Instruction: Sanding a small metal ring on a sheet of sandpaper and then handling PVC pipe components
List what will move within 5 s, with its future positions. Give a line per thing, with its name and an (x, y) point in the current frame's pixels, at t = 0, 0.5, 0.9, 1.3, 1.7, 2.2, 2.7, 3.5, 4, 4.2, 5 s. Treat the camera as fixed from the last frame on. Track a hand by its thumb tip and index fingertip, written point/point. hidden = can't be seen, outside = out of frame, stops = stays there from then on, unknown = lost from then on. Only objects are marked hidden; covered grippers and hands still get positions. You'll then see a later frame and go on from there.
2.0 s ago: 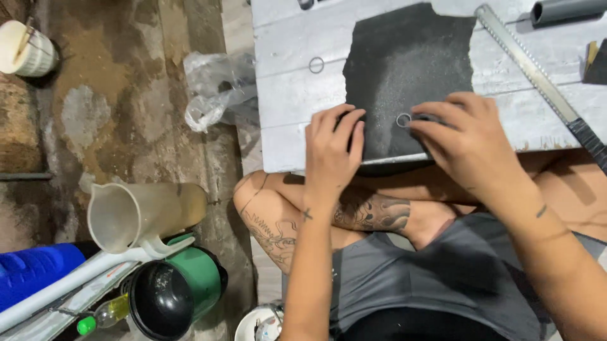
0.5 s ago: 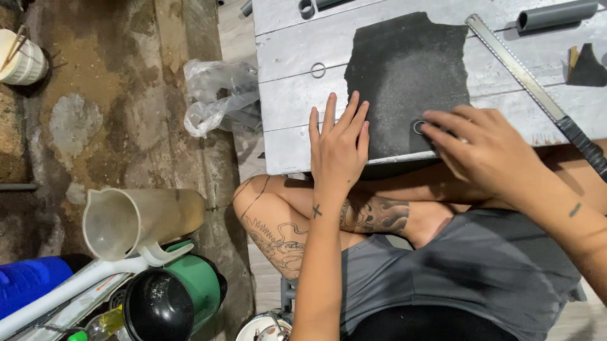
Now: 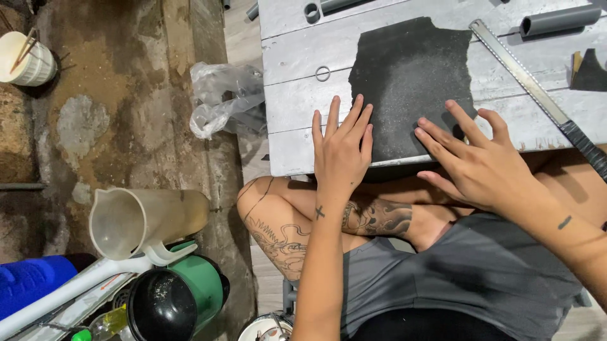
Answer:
small metal ring: hidden hidden hidden hidden hidden hidden hidden (433, 114) (432, 119) (439, 130) hidden
right hand: (420, 175)/(418, 130) (392, 186)/(389, 132) (443, 137)/(446, 91) (385, 162)/(385, 110) (428, 170)/(434, 115) (423, 120)/(436, 73) (385, 150)/(391, 101) (452, 140)/(448, 121) (438, 153)/(430, 123) (446, 168)/(437, 135) (445, 149)/(441, 107)

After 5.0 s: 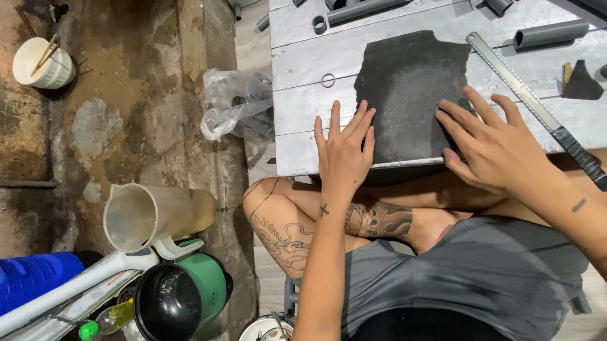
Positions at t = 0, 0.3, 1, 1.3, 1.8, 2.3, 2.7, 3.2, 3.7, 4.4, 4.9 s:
right hand: (442, 152)/(439, 113) (439, 181)/(429, 139) (436, 182)/(429, 139) (402, 150)/(397, 109) (416, 182)/(413, 140) (415, 152)/(418, 118) (401, 136)/(402, 104) (406, 144)/(405, 111) (402, 147)/(401, 113) (411, 130)/(413, 97) (399, 135)/(402, 100)

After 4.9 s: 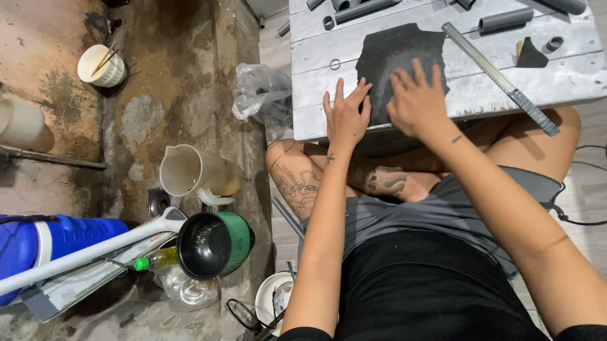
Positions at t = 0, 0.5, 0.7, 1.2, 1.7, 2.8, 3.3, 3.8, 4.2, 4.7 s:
left hand: (367, 98)/(371, 86) (368, 99)/(371, 86) (367, 99)/(369, 86) (366, 100)/(370, 86) (366, 109)/(370, 101) (409, 241)/(403, 238) (409, 187)/(399, 189) (377, 181)/(375, 177) (288, 201)/(290, 203) (295, 190)/(289, 195)
right hand: (390, 104)/(393, 77) (391, 109)/(393, 82) (406, 107)/(410, 81) (409, 118)/(412, 92) (408, 118)/(413, 91) (408, 121)/(414, 92) stops

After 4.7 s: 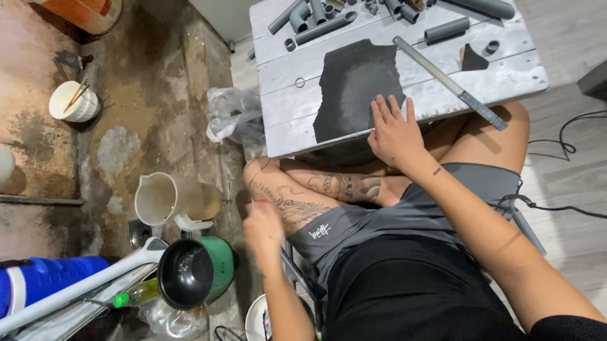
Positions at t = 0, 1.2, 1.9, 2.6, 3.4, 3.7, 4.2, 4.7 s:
short gray PVC pipe: (447, 30) (447, 30) (447, 30) (447, 30) (447, 30) (447, 30) (447, 30) outside
green lighter: (261, 202) hidden (496, 80) stops
left hand: (271, 208)/(266, 213) (487, 221)/(491, 220) (345, 104)/(344, 87) stops
right hand: (372, 134)/(374, 104) (371, 137)/(371, 105) (380, 126)/(381, 101) (374, 119)/(373, 98) (369, 112)/(367, 91) (367, 116)/(363, 97) (457, 32)/(462, 9) outside

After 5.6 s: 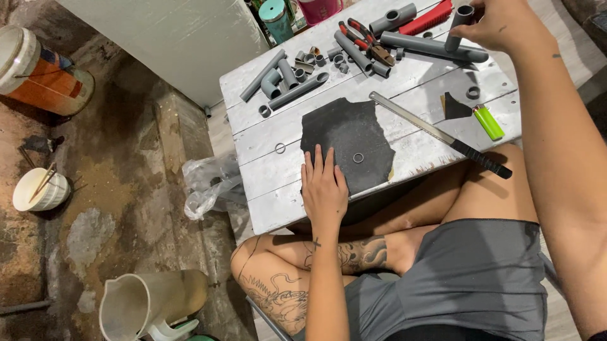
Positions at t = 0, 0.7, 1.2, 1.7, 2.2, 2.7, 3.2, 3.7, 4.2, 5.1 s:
short gray PVC pipe: (458, 28) (459, 22) (459, 50) (440, 64) (440, 64) (440, 64) (450, 49) (519, 106) (540, 73) (431, 41)
long gray PVC pipe with angled end: (432, 47) (432, 47) (432, 47) (432, 47) (432, 47) (432, 47) (432, 47) (561, 0) hidden outside
left hand: (336, 168)/(331, 148) (334, 168)/(329, 149) (335, 168)/(329, 149) (334, 168)/(328, 150) (333, 167)/(328, 150) (333, 168)/(329, 150) (350, 143)/(355, 122) (434, 63)/(442, 50) (524, 90)/(515, 96) (420, 64)/(420, 72)
right hand: (453, 31)/(473, 22) (442, 34)/(463, 5) (454, 33)/(453, 37) (485, 39)/(465, 41) (358, 186)/(352, 163) (377, 163)/(376, 157) (452, 59)/(457, 46) (492, 125)/(516, 100) (514, 122)/(540, 80) (439, 89)/(433, 39)

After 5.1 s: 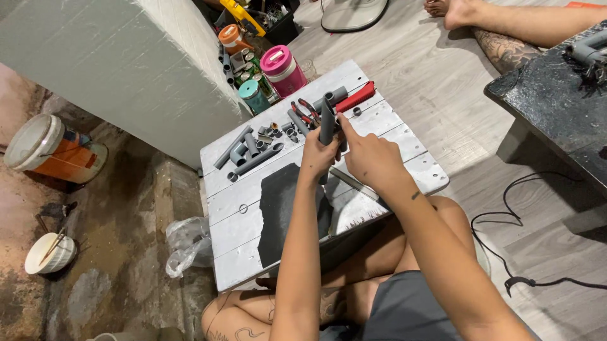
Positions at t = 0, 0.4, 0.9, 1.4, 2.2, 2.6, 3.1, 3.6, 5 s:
short gray PVC pipe: (339, 118) (325, 114) (316, 111) (339, 125) (372, 163) (362, 164) (362, 165) (270, 147) (346, 170)
long gray PVC pipe with angled end: (326, 128) (310, 118) (302, 115) (319, 131) (342, 151) (339, 167) (340, 172) (289, 140) (376, 199)
left hand: (342, 132)/(343, 139) (332, 119)/(332, 125) (325, 114)/(323, 122) (332, 126)/(329, 124) (354, 162)/(347, 142) (348, 167)/(344, 154) (341, 166)/(343, 159) (283, 153)/(278, 141) (346, 176)/(337, 156)
right hand: (350, 154)/(342, 116) (332, 167)/(332, 123) (328, 159)/(324, 116) (342, 139)/(341, 116) (372, 173)/(371, 154) (361, 173)/(358, 155) (361, 173)/(361, 150) (360, 272)/(358, 273) (373, 219)/(375, 180)

